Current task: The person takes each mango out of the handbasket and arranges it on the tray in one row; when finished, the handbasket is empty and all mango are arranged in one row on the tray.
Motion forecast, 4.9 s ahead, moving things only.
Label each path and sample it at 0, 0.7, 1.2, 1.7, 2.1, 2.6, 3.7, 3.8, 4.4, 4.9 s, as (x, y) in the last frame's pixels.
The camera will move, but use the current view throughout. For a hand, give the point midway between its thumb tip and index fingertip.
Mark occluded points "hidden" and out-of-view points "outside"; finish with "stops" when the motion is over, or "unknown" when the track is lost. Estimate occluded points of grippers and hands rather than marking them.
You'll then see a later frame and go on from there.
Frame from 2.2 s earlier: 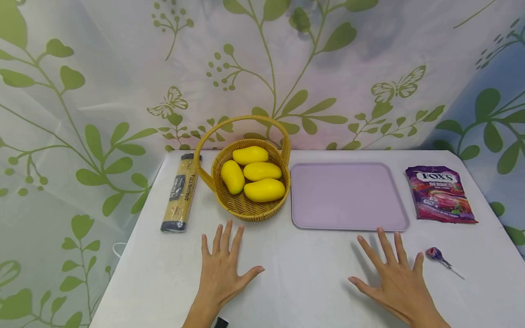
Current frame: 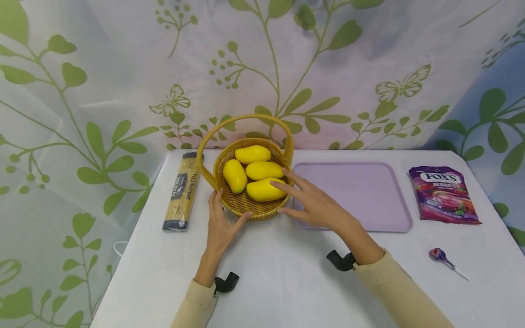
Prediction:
yellow mango: (266, 190) (263, 190) (263, 191) (261, 192) (263, 186) (282, 171) (314, 184) stops
right hand: (281, 199) (265, 198) (265, 199) (264, 199) (265, 192) (285, 180) (313, 187) stops

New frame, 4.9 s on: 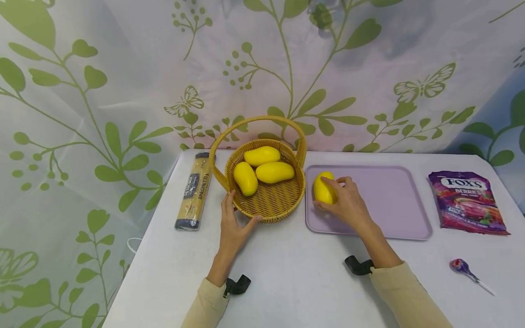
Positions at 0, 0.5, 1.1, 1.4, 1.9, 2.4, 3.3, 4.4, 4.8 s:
yellow mango: (275, 172) (275, 172) (275, 172) (275, 172) (268, 171) (268, 178) (267, 179) (279, 172) (312, 175)
right hand: (323, 192) (324, 188) (289, 185) (270, 184) (266, 182) (267, 185) (267, 184) (277, 180) (312, 182)

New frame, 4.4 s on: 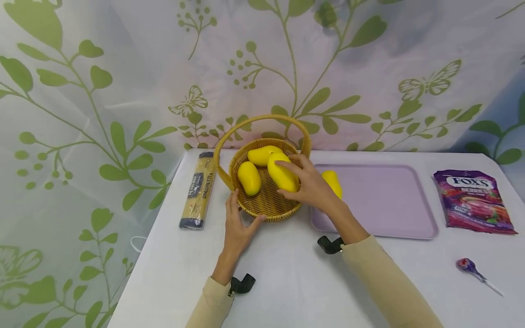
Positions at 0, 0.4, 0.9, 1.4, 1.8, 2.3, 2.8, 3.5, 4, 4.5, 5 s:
yellow mango: (283, 171) (316, 174) (354, 180) (359, 186) (355, 186) stops
right hand: (281, 179) (316, 181) (352, 184) (357, 187) (354, 187) (352, 188) (353, 189) (344, 182) (290, 185) (264, 179) (251, 178)

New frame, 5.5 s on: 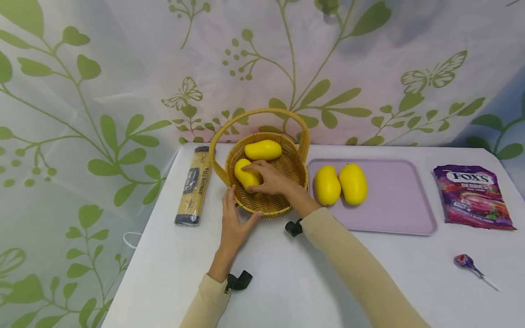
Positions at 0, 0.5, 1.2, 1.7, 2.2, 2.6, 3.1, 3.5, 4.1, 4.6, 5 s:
yellow mango: (247, 175) (248, 176) (250, 176) (249, 177) (255, 175) (271, 175) (339, 169) (382, 175) (381, 182) stops
right hand: (247, 180) (249, 182) (249, 181) (249, 181) (256, 181) (273, 185) (343, 186) (382, 182) (380, 187) (380, 189) (361, 181)

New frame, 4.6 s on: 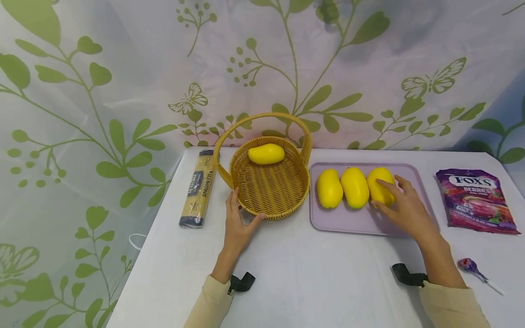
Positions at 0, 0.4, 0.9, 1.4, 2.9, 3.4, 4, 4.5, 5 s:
yellow mango: (266, 154) (266, 154) (266, 154) (266, 154) (263, 162) (259, 170) (261, 170) (266, 165) (276, 167)
right hand: (381, 192) (362, 184) (313, 190) (282, 184) (266, 164) (262, 173) (262, 174) (267, 171) (278, 174)

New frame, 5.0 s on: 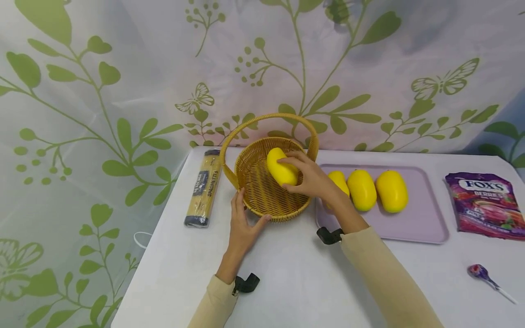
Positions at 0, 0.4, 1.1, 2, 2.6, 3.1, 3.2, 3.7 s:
yellow mango: (282, 168) (300, 172) (339, 178) (418, 175) (425, 189) (420, 192) stops
right hand: (284, 174) (302, 180) (344, 189) (420, 180) (426, 192) (420, 193) stops

